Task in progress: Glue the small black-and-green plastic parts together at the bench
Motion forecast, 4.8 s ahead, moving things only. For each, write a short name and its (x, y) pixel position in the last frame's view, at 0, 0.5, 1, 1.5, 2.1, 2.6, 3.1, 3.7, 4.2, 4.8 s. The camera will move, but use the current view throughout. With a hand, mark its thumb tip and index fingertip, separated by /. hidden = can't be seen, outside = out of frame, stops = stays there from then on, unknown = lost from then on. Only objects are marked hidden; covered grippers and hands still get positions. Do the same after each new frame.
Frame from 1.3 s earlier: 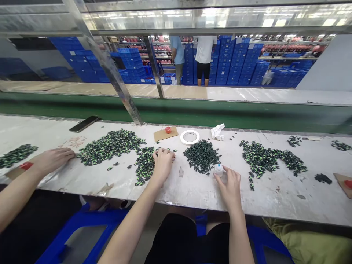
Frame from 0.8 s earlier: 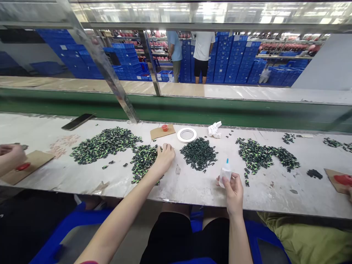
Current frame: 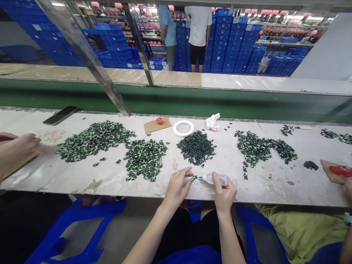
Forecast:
small glue bottle with blue nozzle: (215, 179) (214, 178) (213, 179) (225, 177) (220, 167) (216, 162) stops
black-and-green plastic part: (195, 177) (195, 177) (195, 177) (195, 178) (194, 178) hidden hidden (197, 178) (200, 178) (201, 183)
small dark plastic insert: hidden hidden hidden hidden hidden (200, 175) (205, 179) (199, 178) (201, 178) (203, 183)
left hand: (191, 178)/(193, 169) (192, 178)/(194, 173) (192, 178)/(194, 174) (192, 178)/(194, 172) (189, 163)/(192, 164) (198, 175)/(199, 177) (199, 179)/(199, 176) (193, 178)/(197, 177) (200, 181)/(201, 178) (199, 186)/(202, 184)
right hand: (213, 173)/(213, 180) (212, 173)/(212, 180) (212, 174)/(212, 182) (225, 173)/(224, 175) (210, 165)/(222, 161) (214, 169)/(224, 164) (207, 176)/(204, 179) (200, 177)/(197, 178) (202, 181)/(202, 180) (202, 188)/(207, 176)

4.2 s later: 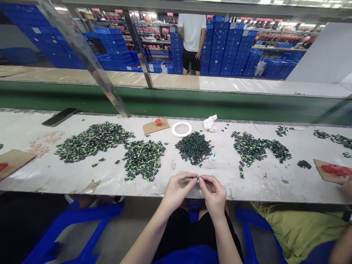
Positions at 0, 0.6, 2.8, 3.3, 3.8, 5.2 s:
small glue bottle with blue nozzle: (212, 161) (212, 161) hidden (230, 181) (233, 180) (216, 182)

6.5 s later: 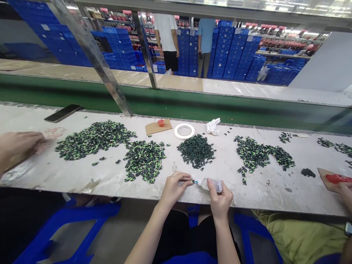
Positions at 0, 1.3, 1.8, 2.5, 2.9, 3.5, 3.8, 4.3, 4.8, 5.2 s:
small glue bottle with blue nozzle: (212, 185) (213, 171) (191, 172) stops
black-and-green plastic part: (193, 181) (191, 183) (185, 185) (190, 184) (194, 187) (194, 190) (195, 193) (199, 196) (198, 196) (203, 193)
small dark plastic insert: hidden hidden hidden (204, 178) (197, 186) (196, 189) (196, 193) (200, 196) (199, 196) (204, 193)
left hand: (192, 182)/(191, 179) (190, 183)/(191, 181) (184, 186)/(186, 184) (187, 185)/(191, 184) (191, 186)/(195, 185) (191, 189)/(196, 190) (191, 192)/(197, 193) (195, 198)/(201, 198) (194, 197)/(199, 195) (201, 196)/(205, 193)
right hand: (215, 185)/(210, 189) (208, 174)/(215, 173) (194, 179)/(205, 166) (205, 179)/(202, 177) (198, 189)/(194, 185) (196, 193)/(194, 191) (198, 196)/(194, 194) (200, 199)/(200, 203) (202, 199)/(198, 198) (207, 197)/(203, 197)

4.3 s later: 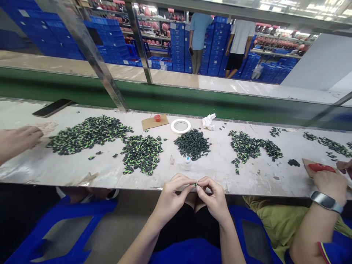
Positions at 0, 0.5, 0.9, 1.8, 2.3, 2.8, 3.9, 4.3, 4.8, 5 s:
small glue bottle with blue nozzle: (188, 163) (188, 163) (188, 163) (188, 163) (188, 163) (188, 163) (211, 170) (205, 168) stops
black-and-green plastic part: (165, 139) (165, 139) (165, 139) (165, 139) (171, 144) (176, 150) (185, 173) stops
handful of dark plastic inserts: hidden hidden hidden (203, 150) (207, 164) stops
left hand: (192, 185)/(198, 185) (191, 185)/(196, 183) (198, 184)/(201, 181) (152, 162)/(156, 158) (165, 139)/(168, 140) (174, 153)/(176, 152) (182, 173)/(185, 170) (185, 174)/(186, 173) stops
right hand: (197, 186)/(197, 190) (199, 186)/(195, 186) (203, 185)/(199, 184) (196, 159)/(196, 149) (199, 182)/(197, 167) (184, 171)/(191, 162) (213, 170)/(212, 170) (206, 167)/(207, 171) (202, 167)/(203, 172) (202, 167)/(203, 173)

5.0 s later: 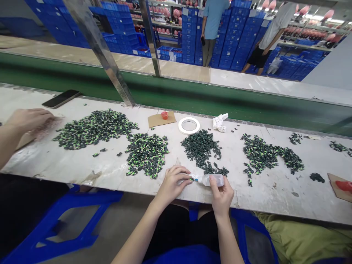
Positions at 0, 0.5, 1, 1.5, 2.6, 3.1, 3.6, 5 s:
small glue bottle with blue nozzle: (212, 180) (213, 180) (213, 180) (206, 171) (188, 175) stops
black-and-green plastic part: (192, 179) (192, 179) (192, 179) (186, 181) hidden (205, 187) (209, 190) (205, 200)
small dark plastic insert: hidden hidden hidden hidden hidden (211, 187) (210, 188) (207, 197)
left hand: (191, 180)/(192, 180) (191, 180)/(192, 181) (191, 180)/(191, 181) (183, 181)/(186, 180) unknown
right hand: (211, 176)/(211, 181) (212, 176)/(212, 181) (211, 176)/(213, 184) (202, 175)/(210, 175) (225, 179)/(222, 182) (214, 190)/(206, 186) (211, 191)/(211, 178) (206, 200)/(209, 186)

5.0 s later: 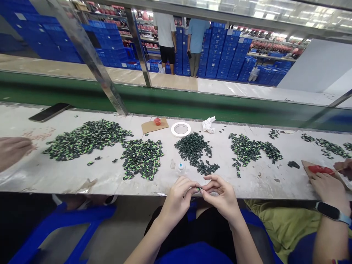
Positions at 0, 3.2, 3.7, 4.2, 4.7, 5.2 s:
small glue bottle with blue nozzle: (180, 169) (180, 169) (180, 169) (180, 169) (180, 169) (186, 172)

